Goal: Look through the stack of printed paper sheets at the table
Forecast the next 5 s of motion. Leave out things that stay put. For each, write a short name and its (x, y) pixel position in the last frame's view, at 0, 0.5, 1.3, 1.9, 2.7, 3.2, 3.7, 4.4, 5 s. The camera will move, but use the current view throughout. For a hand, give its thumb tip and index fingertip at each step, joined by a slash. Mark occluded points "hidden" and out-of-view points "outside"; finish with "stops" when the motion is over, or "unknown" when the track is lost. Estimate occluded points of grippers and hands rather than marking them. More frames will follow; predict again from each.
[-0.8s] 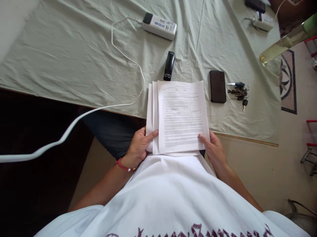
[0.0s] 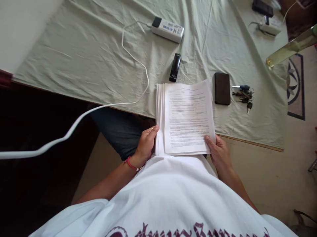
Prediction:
stack of printed paper sheets: (185, 118) (186, 119) (182, 119) (182, 120) (180, 120) (181, 118) (179, 118) (174, 117) (202, 115)
left hand: (161, 126)/(161, 133) (160, 126)/(157, 127) (160, 129)/(154, 131) (160, 127)/(158, 130) (156, 126)/(159, 129) (160, 128)/(153, 127) (157, 125)/(151, 123) (164, 128)/(161, 123) (182, 124)/(181, 117)
right hand: (205, 136)/(203, 132) (208, 135)/(207, 131) (209, 135)/(208, 136) (208, 137)/(208, 138) (207, 138)/(207, 142) (215, 136)/(214, 139) (211, 137)/(210, 140) (201, 139)/(204, 137) (212, 124)/(209, 118)

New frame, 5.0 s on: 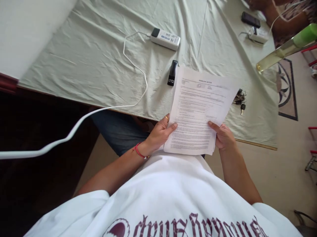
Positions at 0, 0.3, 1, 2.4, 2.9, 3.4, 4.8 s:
stack of printed paper sheets: (198, 115) (221, 72) (207, 86) (188, 100) (186, 102) (184, 111) (185, 112)
left hand: (180, 124)/(179, 117) (184, 98)/(182, 90) (180, 91)/(175, 75) (176, 87)/(179, 92) (170, 87)/(173, 93) (166, 83)/(164, 90) (166, 78)/(168, 82)
right hand: (208, 124)/(206, 119) (218, 105)/(223, 95) unknown

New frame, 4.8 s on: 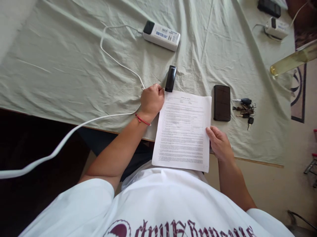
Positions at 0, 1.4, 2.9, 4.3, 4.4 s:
stack of printed paper sheets: (183, 131) (187, 133) (201, 114) (189, 115) (189, 116)
black stapler: (171, 78) (176, 77) (165, 82) (157, 67) (157, 67)
left hand: (162, 90)/(164, 93) (166, 99)/(176, 86) (160, 91)/(150, 86) (160, 116)/(160, 117) (155, 115)/(159, 117)
right hand: (206, 128)/(201, 130) (208, 124)/(205, 127) (220, 102)/(215, 106) (205, 106)/(201, 101) (205, 106)/(200, 102)

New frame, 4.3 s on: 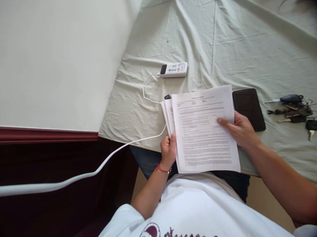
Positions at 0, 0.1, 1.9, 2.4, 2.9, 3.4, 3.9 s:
left hand: (176, 135)/(178, 134) (172, 134)/(177, 134) (168, 133)/(174, 132) (168, 133)/(173, 132) (173, 134)/(175, 131) stops

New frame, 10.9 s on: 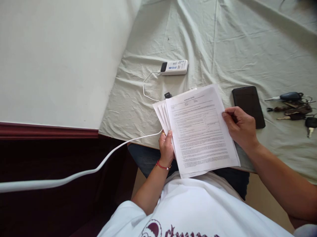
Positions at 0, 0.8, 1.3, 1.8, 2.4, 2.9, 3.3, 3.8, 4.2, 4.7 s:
stack of printed paper sheets: (199, 132) (199, 132) (199, 132) (200, 133) (202, 129) (203, 127) stops
right hand: (223, 114)/(223, 115) (223, 114)/(223, 114) (223, 114)/(222, 113) (224, 114)/(223, 113) (229, 111)/(230, 111) (236, 107)/(238, 107) stops

